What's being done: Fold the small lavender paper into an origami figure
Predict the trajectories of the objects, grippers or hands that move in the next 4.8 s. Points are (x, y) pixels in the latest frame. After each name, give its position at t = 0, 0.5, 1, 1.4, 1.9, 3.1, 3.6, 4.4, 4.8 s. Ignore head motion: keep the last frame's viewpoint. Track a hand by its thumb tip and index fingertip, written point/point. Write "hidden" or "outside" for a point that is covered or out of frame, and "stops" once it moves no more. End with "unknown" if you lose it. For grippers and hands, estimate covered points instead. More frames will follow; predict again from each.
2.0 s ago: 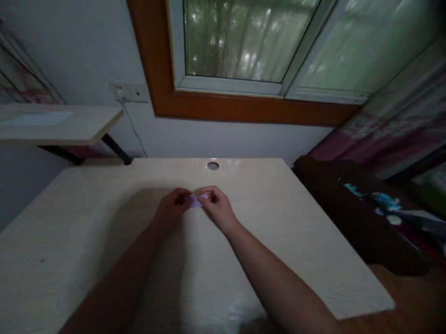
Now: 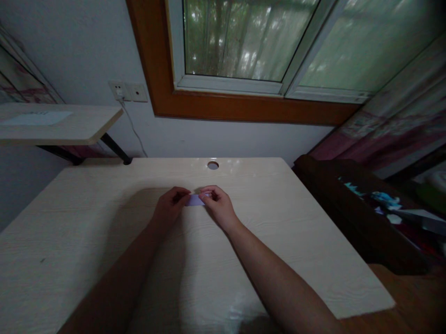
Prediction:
right hand: (201, 196)/(201, 192) (201, 196)/(203, 190) (200, 197)/(201, 190) (202, 196)/(203, 189) (201, 196)/(203, 189) (200, 198)/(198, 194) (201, 196)/(200, 194) (196, 203)/(196, 193) (199, 199)/(201, 191)

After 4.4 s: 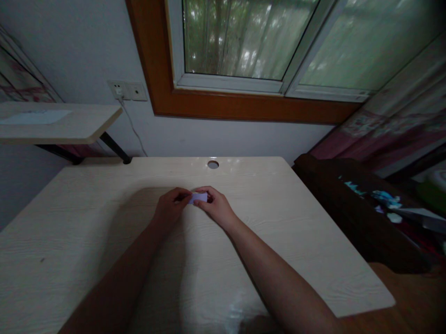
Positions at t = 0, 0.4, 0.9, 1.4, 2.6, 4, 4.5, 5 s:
left hand: (191, 197)/(190, 196) (187, 193)/(186, 190) (187, 192)/(185, 189) (192, 199)/(192, 192) (188, 193)/(181, 181) (191, 197)/(188, 186) (189, 195)/(189, 197) (188, 190)/(186, 193)
right hand: (196, 203)/(196, 193) (199, 198)/(201, 190) (202, 194)/(204, 185) (200, 197)/(202, 187) (202, 195)/(208, 186) (199, 197)/(199, 197) (198, 198)/(199, 198) (202, 194)/(201, 197)

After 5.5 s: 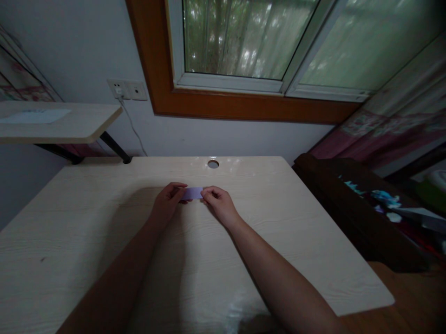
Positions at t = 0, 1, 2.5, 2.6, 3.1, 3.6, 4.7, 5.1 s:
left hand: (186, 189)/(186, 187) (194, 201)/(192, 192) (194, 201)/(192, 194) (195, 202)/(193, 196) (192, 199)/(192, 202) (182, 189)/(182, 192) (187, 195)/(188, 197) (190, 197)/(190, 198)
right hand: (202, 193)/(202, 196) (198, 197)/(198, 193) (201, 196)/(204, 187) (201, 197)/(203, 188) (201, 198)/(201, 193) (208, 191)/(211, 187) (212, 190)/(210, 191) (200, 197)/(197, 198)

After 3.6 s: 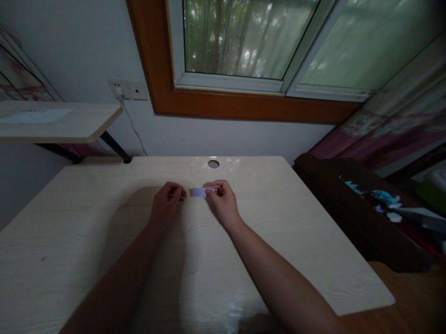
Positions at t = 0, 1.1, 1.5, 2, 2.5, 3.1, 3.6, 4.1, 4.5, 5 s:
left hand: (182, 189)/(183, 192) (187, 195)/(188, 197) (190, 196)/(190, 198) (187, 195)/(188, 197) (191, 195)/(191, 192) (194, 199)/(194, 201) (188, 195)/(189, 196) (191, 197)/(191, 199) (183, 192)/(184, 194) (192, 197)/(192, 198)
right hand: (208, 191)/(211, 186) (212, 190)/(210, 191) (200, 197)/(197, 197) (205, 192)/(203, 194) (205, 192)/(203, 193) (199, 199)/(196, 200) (210, 191)/(208, 191) (202, 195)/(200, 196) (213, 186)/(210, 189) (202, 196)/(200, 196)

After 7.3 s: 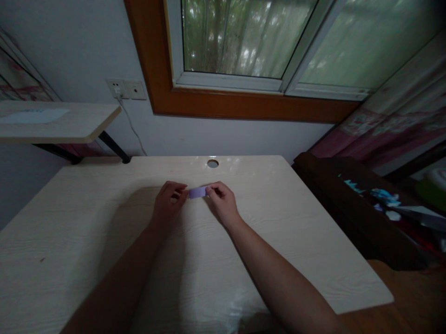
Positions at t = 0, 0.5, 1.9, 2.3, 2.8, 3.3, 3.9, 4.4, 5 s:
left hand: (186, 192)/(186, 189) (187, 193)/(186, 195) (186, 191)/(186, 194) (187, 192)/(186, 194) (192, 197)/(190, 198) (191, 196)/(188, 184) (193, 201)/(193, 191) (190, 196)/(189, 190) (190, 196)/(188, 193)
right hand: (208, 189)/(206, 191) (210, 187)/(208, 185) (204, 192)/(207, 183) (203, 194)/(207, 180) (201, 196)/(207, 178) (203, 195)/(207, 178) (201, 195)/(205, 179) (200, 196)/(201, 186) (200, 196)/(198, 191)

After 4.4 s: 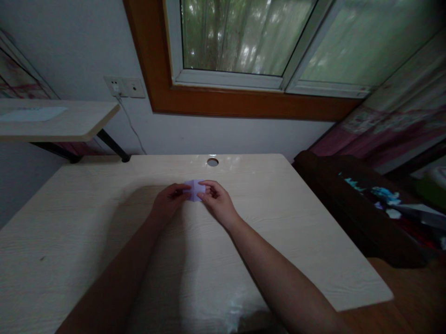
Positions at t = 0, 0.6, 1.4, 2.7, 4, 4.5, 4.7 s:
left hand: (189, 195)/(189, 189) (190, 195)/(188, 191) (190, 194)/(189, 193) (192, 196)/(192, 194) (196, 203)/(195, 196) (193, 197)/(194, 194) (192, 196)/(190, 193)
right hand: (199, 195)/(200, 184) (199, 194)/(197, 190) (198, 196)/(196, 195) (199, 198)/(196, 198) (200, 195)/(199, 196) (199, 196)/(198, 194) (197, 196)/(200, 188)

